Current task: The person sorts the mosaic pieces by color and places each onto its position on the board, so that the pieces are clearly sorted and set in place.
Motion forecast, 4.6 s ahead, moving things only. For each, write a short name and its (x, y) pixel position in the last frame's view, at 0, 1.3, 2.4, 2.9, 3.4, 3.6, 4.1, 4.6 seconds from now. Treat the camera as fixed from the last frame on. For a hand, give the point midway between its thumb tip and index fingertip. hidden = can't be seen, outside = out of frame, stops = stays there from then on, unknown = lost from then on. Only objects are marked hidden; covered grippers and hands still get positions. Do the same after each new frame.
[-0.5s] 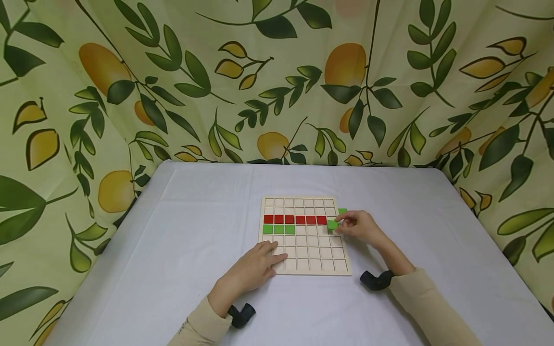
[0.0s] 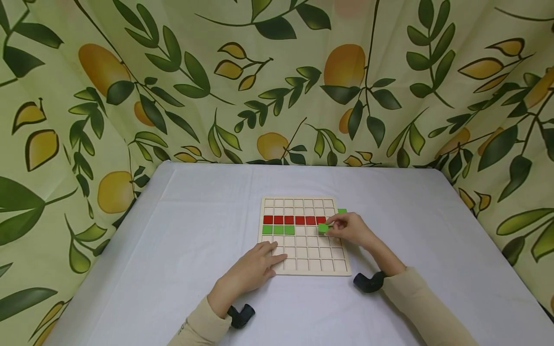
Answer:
green square tile: (323, 228) (305, 230) (300, 229) stops
right hand: (330, 231) (311, 233) (307, 233) (307, 232) (311, 231) (314, 231) (324, 228) (334, 226)

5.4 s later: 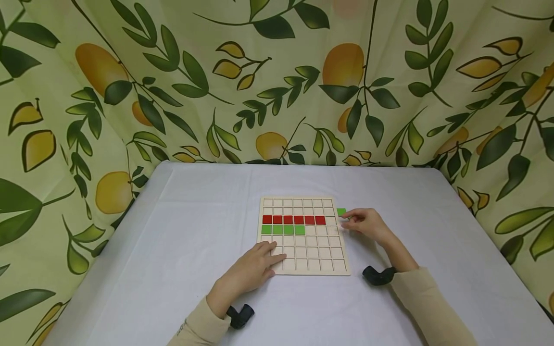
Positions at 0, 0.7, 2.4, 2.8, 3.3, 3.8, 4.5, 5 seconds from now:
green square tile: hidden (353, 218) (353, 219) (353, 220) (350, 222) (347, 225) (341, 229) (335, 231)
right hand: (347, 223) (356, 221) (360, 222) (361, 222) (358, 224) (355, 228) (348, 232) (342, 235)

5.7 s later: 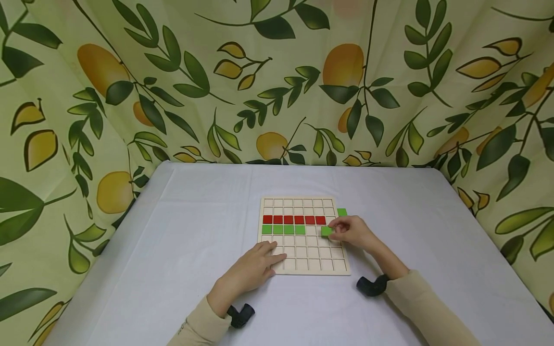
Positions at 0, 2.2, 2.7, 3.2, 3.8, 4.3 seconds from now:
green square tile: (326, 232) (313, 230) stops
right hand: (333, 234) (319, 232) (318, 231) (321, 230) (333, 224) (340, 219)

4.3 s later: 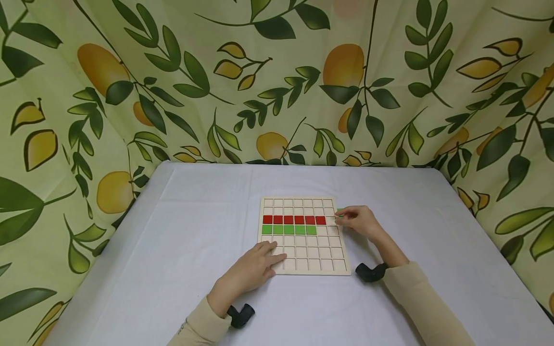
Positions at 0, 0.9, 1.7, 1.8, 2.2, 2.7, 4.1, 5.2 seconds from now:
green square tile: (340, 211) (342, 212) (342, 213) (342, 213) (343, 212) (343, 212) (340, 216) (335, 222)
right hand: (340, 220) (348, 215) (350, 213) (350, 213) (350, 213) (350, 214) (348, 219) (343, 224)

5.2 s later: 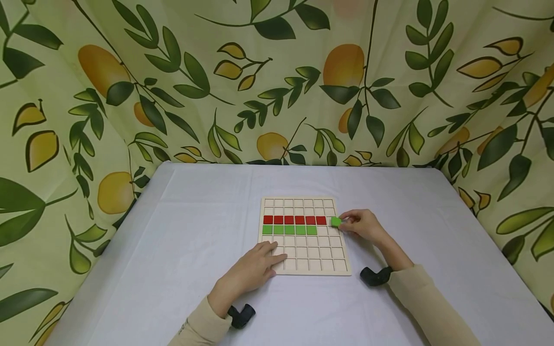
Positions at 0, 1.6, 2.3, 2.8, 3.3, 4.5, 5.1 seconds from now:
green square tile: (336, 222) (328, 227) (324, 230) stops
right hand: (344, 224) (335, 230) (332, 232) stops

